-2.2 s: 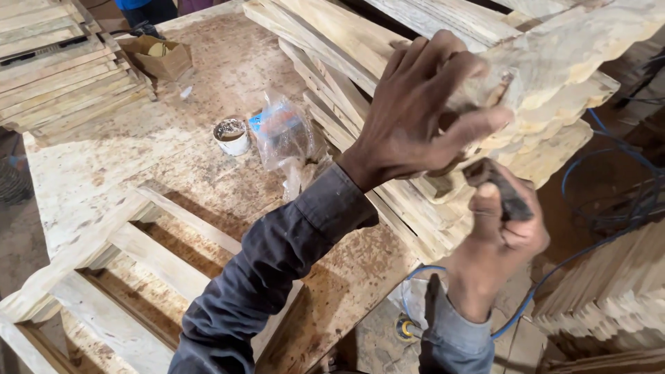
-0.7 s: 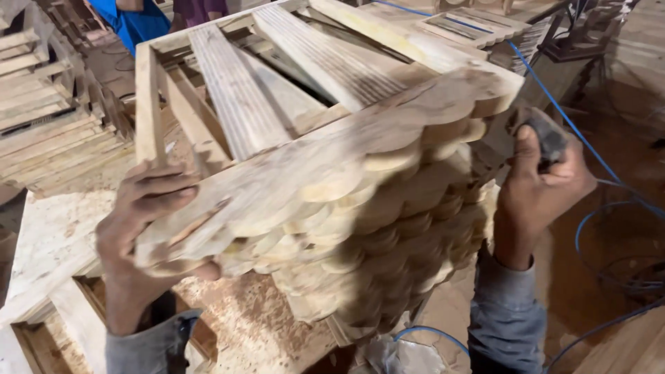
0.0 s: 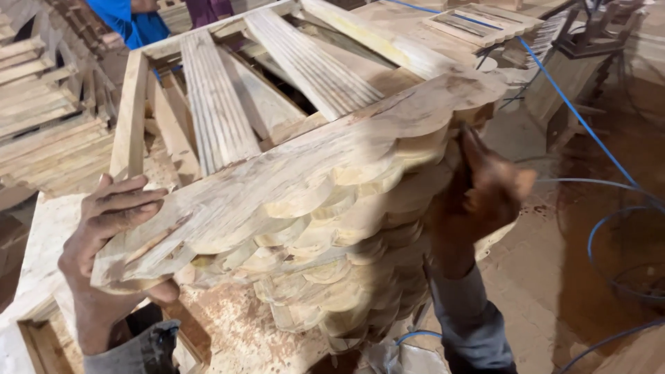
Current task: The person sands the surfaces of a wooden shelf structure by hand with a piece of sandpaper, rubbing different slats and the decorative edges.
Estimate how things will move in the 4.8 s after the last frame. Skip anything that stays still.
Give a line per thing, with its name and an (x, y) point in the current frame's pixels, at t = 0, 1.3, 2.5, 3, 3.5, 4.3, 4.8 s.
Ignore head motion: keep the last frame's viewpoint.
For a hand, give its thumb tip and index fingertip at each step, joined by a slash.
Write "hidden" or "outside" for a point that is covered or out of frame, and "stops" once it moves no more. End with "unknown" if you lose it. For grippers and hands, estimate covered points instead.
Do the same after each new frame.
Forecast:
folded dark sandpaper: (468, 140) hidden (215, 364) outside outside outside outside
slatted wooden shelf with scalloped edge: outside outside (118, 368) outside outside outside outside
left hand: (183, 294)/(149, 217) (136, 318)/(78, 297) outside outside outside outside outside
right hand: (472, 147)/(475, 123) (360, 259)/(357, 248) (219, 363)/(215, 359) outside outside outside outside

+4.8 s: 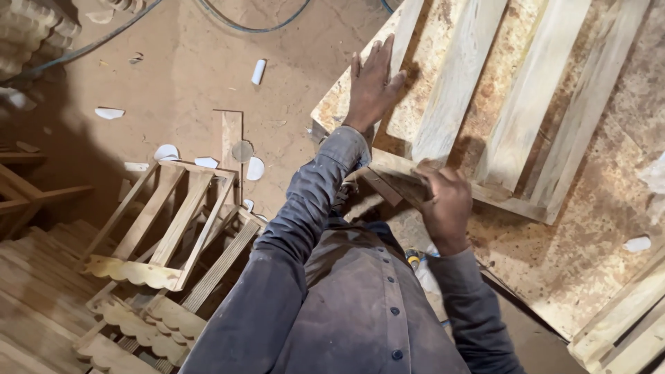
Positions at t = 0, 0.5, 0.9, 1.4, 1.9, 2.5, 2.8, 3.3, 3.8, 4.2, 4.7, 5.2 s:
folded dark sandpaper: (427, 169) (445, 186) (396, 173) (384, 173) (525, 209) (559, 220) (594, 191) (560, 169) (554, 180) (577, 186) (530, 113) (540, 113)
slatted wooden shelf with scalloped edge: (504, 88) (502, 86) (509, 90) (519, 80) (443, 33) (449, 77) (442, 95) (433, 94) (423, 96) (422, 95) (410, 98) (407, 95)
left hand: (405, 74)/(389, 34) (407, 74)/(396, 37) (413, 90)/(405, 46) (417, 95)/(399, 45) outside (438, 31)/outside (427, 72)/(410, 12) (429, 70)/(402, 21) (428, 71)/(401, 25) (428, 71)/(405, 25) (423, 72)/(404, 23) (417, 73)/(406, 22)
right hand: (435, 182)/(419, 167) (444, 185)/(436, 177) (406, 180)/(389, 169) (391, 173)/(383, 168) (513, 208)/(513, 196) (558, 222)/(559, 211) (585, 185)/(592, 178) (530, 189)/(532, 176) (561, 180)/(554, 173) (576, 183)/(572, 174) (532, 125)/(530, 116) (552, 117)/(537, 102)

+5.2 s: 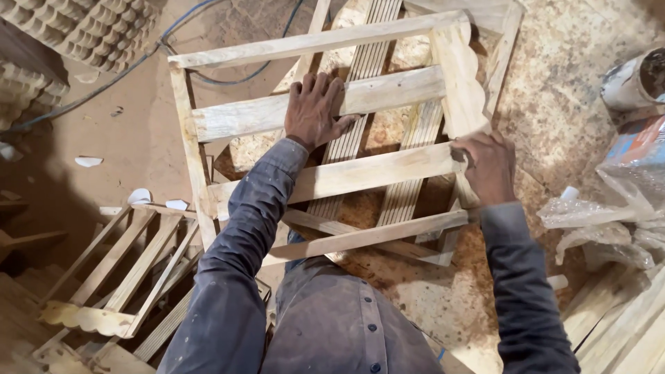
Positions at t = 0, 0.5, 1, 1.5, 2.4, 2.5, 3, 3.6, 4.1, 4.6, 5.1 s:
folded dark sandpaper: (459, 154) (466, 101) (444, 87) (448, 101) (450, 42) (450, 49) (434, 54) (491, 100) (499, 194) (513, 214) (417, 196)
slatted wooden shelf with scalloped edge: (332, 140) (331, 148) (329, 147) (332, 150) (330, 149) (330, 150) (331, 149) (336, 154) (341, 123) (350, 117) (374, 98)
slatted wooden shelf with scalloped edge: (390, 127) (390, 127) (390, 127) (390, 127) (390, 127) (390, 127) (390, 127) (390, 127) (390, 127) (390, 127) (400, 147)
left hand: (351, 121)/(337, 80) (355, 125)/(338, 87) (355, 126)/(336, 90) (358, 126)/(338, 94) (361, 128)/(340, 93) (360, 128)/(340, 92) (361, 127)/(341, 95) (359, 135)/(343, 107) (402, 189)/(398, 164) (429, 268)/(429, 242) (425, 103)/(384, 63)
right hand: (471, 158)/(455, 145) (460, 104)/(469, 99) (456, 109)/(448, 103) (462, 113)/(440, 101) (454, 46)/(441, 39) (452, 54)/(442, 47) (446, 60)/(437, 48) (490, 106)/(482, 88) (486, 193)/(491, 182) (496, 206)/(500, 200) (418, 190)/(435, 181)

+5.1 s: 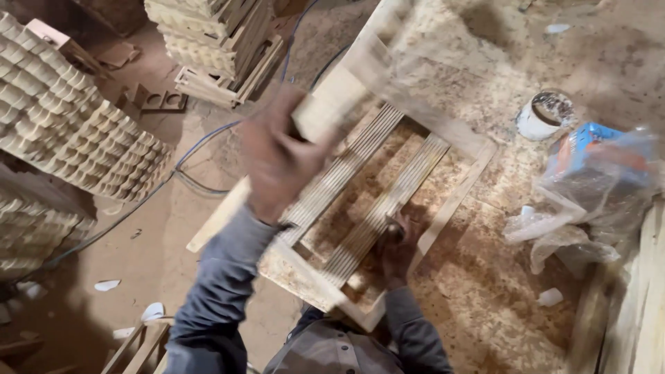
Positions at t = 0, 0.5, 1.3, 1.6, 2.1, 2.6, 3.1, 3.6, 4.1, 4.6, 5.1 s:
folded dark sandpaper: (394, 232) (516, 204) (595, 213) outside (637, 249) (608, 258) (609, 235) (438, 347) (413, 339) (385, 328) (382, 328)
slatted wooden shelf with scalloped edge: (312, 125) (206, 95) (332, 226) (335, 231) (359, 197) (357, 191) (358, 213) (380, 176) (377, 180) (373, 171) (367, 170)
slatted wooden shelf with scalloped edge: (369, 192) (437, 183) (447, 158) stops
left hand: (339, 123)/(312, 107) outside (215, 326)/(201, 304) (244, 308)/(225, 297) (234, 274)/(219, 252) (222, 261)/(212, 247) (261, 279)/(245, 262) (364, 273)/(340, 253) (358, 274)/(337, 252) (360, 276)/(337, 255) (326, 263)/(316, 246)
right hand: (393, 226)/(405, 217) (511, 203)/(513, 199) outside (660, 191)/(650, 179) (624, 241)/(636, 235) (620, 258)/(613, 240) (611, 252)/(618, 239) (443, 351)/(451, 322) (409, 338)/(413, 334) (375, 347)/(386, 328) (406, 331)/(397, 326)

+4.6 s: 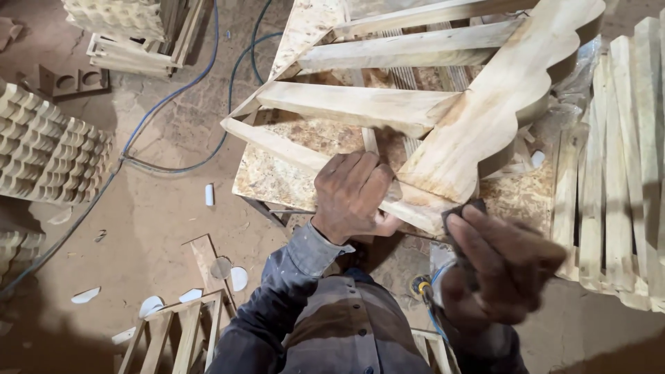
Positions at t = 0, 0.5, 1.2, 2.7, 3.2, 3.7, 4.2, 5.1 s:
folded dark sandpaper: (464, 231) (455, 234) (455, 160) (416, 169) (398, 237) (364, 237) (375, 243) (404, 183)
slatted wooden shelf with scalloped edge: (400, 88) (407, 80) hidden (272, 111) (300, 127) (302, 133) (304, 136) (319, 136)
left hand: (406, 200)/(378, 185) (382, 190)/(364, 177) unknown
right hand: (462, 249)/(463, 232) (479, 231)/(472, 227) (447, 167)/(445, 159) (419, 174)/(416, 166) (396, 234)/(397, 228) (368, 243)/(363, 231) (377, 244)/(370, 233) (417, 187)/(404, 180)

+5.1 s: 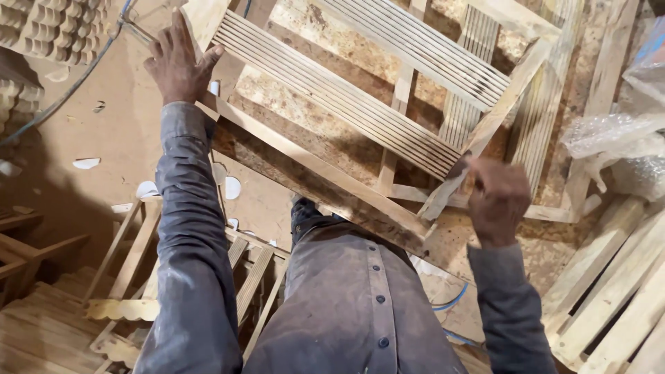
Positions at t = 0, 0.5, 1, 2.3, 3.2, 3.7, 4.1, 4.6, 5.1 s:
folded dark sandpaper: (461, 167) (462, 168) (513, 95) (554, 35) (577, 101) (529, 182) (443, 209) (451, 223) (432, 228)
slatted wooden shelf with scalloped edge: (364, 68) (366, 62) (360, 56) (360, 54) (371, 68) (455, 42) (467, 46) (447, 54) (444, 59)
left hand: (225, 52)/(174, 10) (225, 50)/(174, 7) (228, 50)/(176, 7) (228, 48)/(175, 8) (323, 112)/(311, 64) (457, 81)/(436, 64) outside (329, 45)/(313, 31) (328, 52)/(315, 34)
right hand: (475, 176)/(464, 164) (469, 173)/(461, 162) (509, 90)/(511, 82) (560, 33)/(555, 35) (571, 103)/(579, 90) (517, 183)/(528, 170) (438, 209)/(442, 203) (447, 224)/(452, 227) (438, 238)/(437, 225)

